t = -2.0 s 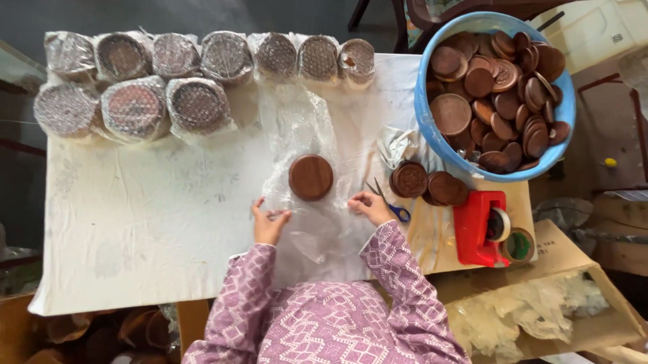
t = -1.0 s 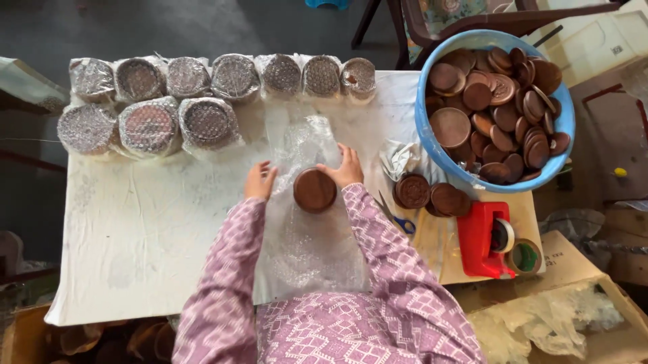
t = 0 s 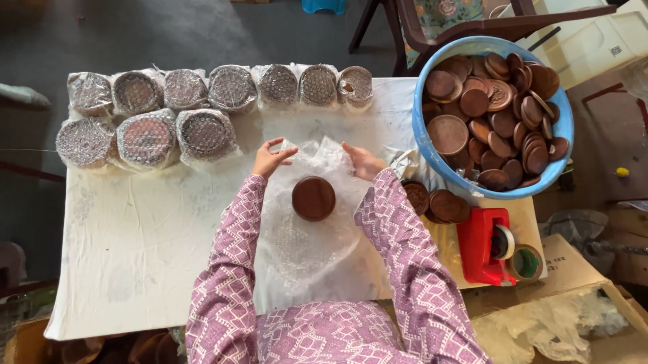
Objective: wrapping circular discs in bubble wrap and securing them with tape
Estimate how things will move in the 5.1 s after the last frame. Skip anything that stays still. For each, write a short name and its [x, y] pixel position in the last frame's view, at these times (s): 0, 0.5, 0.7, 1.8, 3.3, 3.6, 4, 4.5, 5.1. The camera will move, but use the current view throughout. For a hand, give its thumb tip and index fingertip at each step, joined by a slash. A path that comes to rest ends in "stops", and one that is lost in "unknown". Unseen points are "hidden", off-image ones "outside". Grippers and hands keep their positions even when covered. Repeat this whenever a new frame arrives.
clear bubble wrap sheet: [312, 212] [317, 213] [317, 215] [307, 220] [303, 224] [302, 224] [306, 225] [309, 225] [311, 228]
left hand: [294, 150]/[283, 141] [286, 151]/[288, 146] [290, 150]/[286, 145] [330, 234]/[316, 212] [327, 257]/[299, 243] [340, 270]/[326, 248] [330, 253]/[329, 250] [298, 200]/[270, 191] [302, 228]/[276, 214]
right hand: [345, 143]/[340, 150] [360, 150]/[359, 140] [360, 150]/[361, 140] [361, 222]/[358, 216] [327, 245]/[323, 233] [329, 243]/[324, 231] [330, 242]/[330, 238] [323, 226]/[329, 221] [329, 239]/[337, 217]

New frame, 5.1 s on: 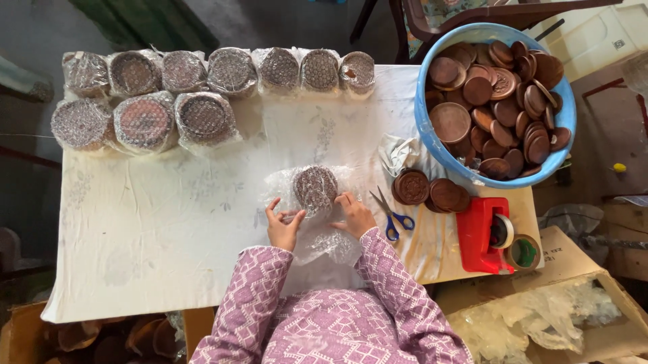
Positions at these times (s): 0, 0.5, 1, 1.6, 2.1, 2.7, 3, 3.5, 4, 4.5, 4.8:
left hand: [303, 211]/[277, 198] [312, 222]/[318, 203] [305, 255]/[312, 241] [323, 206]/[319, 180] [326, 215]/[319, 185] [319, 242]/[315, 215] [291, 299]/[296, 274] [303, 266]/[314, 256] [306, 205]/[310, 195] [311, 177]/[308, 173] [290, 254]/[289, 249]
right hand: [330, 223]/[338, 201] [347, 210]/[347, 205] [309, 229]/[316, 218] [328, 221]/[330, 212] [357, 177]/[357, 177] [323, 215]/[325, 184] [321, 214]/[324, 182] [322, 217]/[326, 182] [339, 215]/[323, 181] [340, 210]/[331, 197] [332, 238]/[334, 221]

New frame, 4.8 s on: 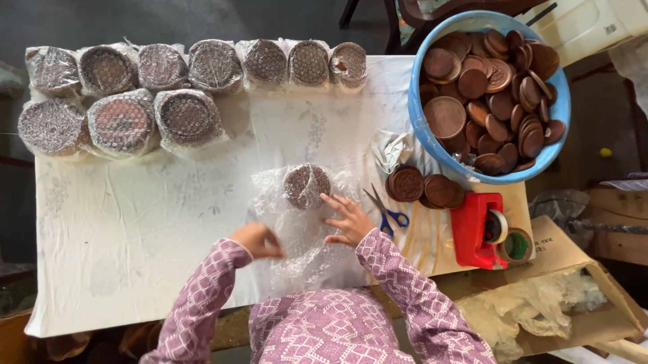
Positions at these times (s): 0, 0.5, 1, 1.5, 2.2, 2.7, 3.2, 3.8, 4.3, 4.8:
stack of brown wooden discs: [307, 187] [307, 187] [307, 187] [307, 187] [308, 192] [313, 197] [317, 198] stops
clear bubble wrap sheet: [305, 215] [306, 213] [306, 202] [311, 213] [311, 214] [312, 213] [313, 215] [311, 221] [317, 212] [307, 194]
left hand: [284, 258]/[282, 253] [292, 212]/[262, 199] [289, 217]/[290, 198] [299, 276]/[314, 269] [322, 214]/[301, 171] [325, 220]/[312, 178] [319, 189]/[300, 182] [286, 183]/[295, 187] [328, 223]/[307, 180] [297, 180]/[294, 171]
right hand: [325, 240]/[328, 221] [302, 229]/[309, 193] [328, 180]/[320, 170] [332, 162]/[324, 155] [325, 159]/[312, 152] [332, 152]/[313, 146] [331, 161]/[319, 153] [316, 200]/[306, 195] [332, 178]/[332, 161] [319, 226]/[323, 185]

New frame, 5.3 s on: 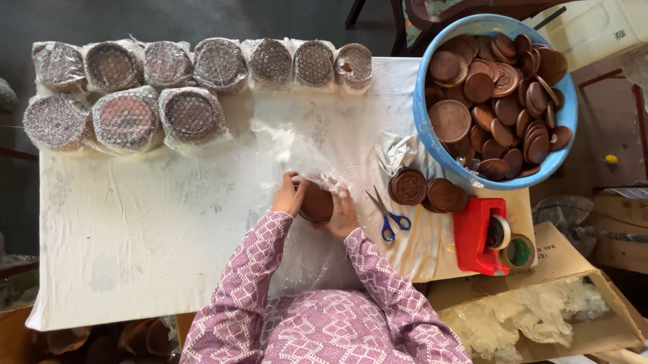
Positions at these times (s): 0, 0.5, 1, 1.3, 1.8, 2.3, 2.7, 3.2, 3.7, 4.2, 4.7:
clear bubble wrap sheet: [307, 202] [306, 203] [306, 202] [306, 199] [301, 195] [302, 195] [305, 214] [299, 218] [303, 221] [309, 219] [313, 219]
left hand: [305, 180]/[294, 173] [298, 218]/[292, 187] [292, 205]/[281, 184] [277, 183]/[264, 166] [264, 141]/[267, 110] [269, 129]/[260, 128] [300, 212]/[282, 193] [265, 226]/[237, 220] [264, 193]/[262, 188] [323, 223]/[321, 212] [343, 228]/[338, 223]
right hand: [312, 227]/[334, 185] [311, 223]/[334, 180] [315, 222]/[327, 182] [323, 200]/[337, 175] [304, 174]/[308, 143] [328, 166]/[331, 164] [328, 217]/[330, 213] [309, 221]/[301, 197] [304, 231]/[292, 209] [317, 220]/[311, 216] [337, 207]/[336, 196]

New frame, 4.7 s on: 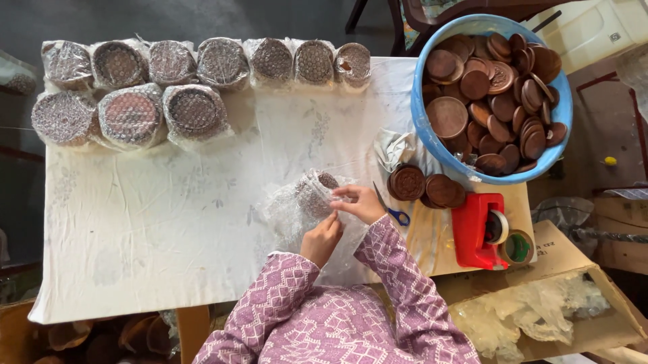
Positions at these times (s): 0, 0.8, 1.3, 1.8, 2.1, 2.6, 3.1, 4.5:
left hand: [341, 226]/[336, 221] [307, 227]/[287, 222] [332, 208]/[314, 177] [330, 214]/[302, 184] [330, 214]/[302, 183] [292, 210]/[267, 211] [322, 278]/[324, 248] [353, 266]/[356, 257]
right hand: [334, 204]/[334, 194] [346, 197]/[351, 191] [339, 194]/[333, 185] [318, 181]/[324, 181] [322, 177]/[328, 175] [320, 180]/[317, 165] [319, 180]/[319, 177] [314, 218]/[311, 190]

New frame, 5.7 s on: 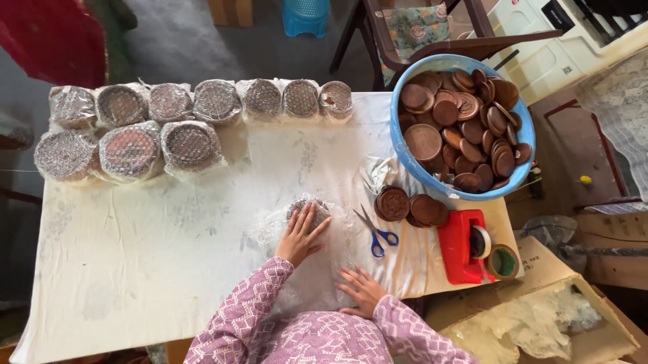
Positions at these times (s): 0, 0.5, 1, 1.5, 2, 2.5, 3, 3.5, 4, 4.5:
clear bubble wrap sheet: [306, 241] [302, 242] [302, 235] [301, 230] [297, 228] [298, 224] [302, 219] [298, 222] [300, 218] [304, 218]
left hand: [324, 250]/[328, 216] [320, 243]/[332, 220] [314, 233]/[333, 219] [308, 230]/[316, 213] [272, 248]/[288, 248] [268, 230]/[267, 229] [292, 222]/[271, 200] [270, 211]/[265, 209] [317, 220]/[303, 194] [317, 220]/[303, 192]
right hand: [341, 312]/[340, 284] [320, 286]/[321, 281] [316, 246]/[317, 240] [317, 243]/[314, 235] [313, 223]/[314, 211] [316, 205]/[319, 200] [314, 203]/[319, 197] [313, 198]/[321, 195] [322, 195]/[325, 190] [355, 201]/[356, 200]

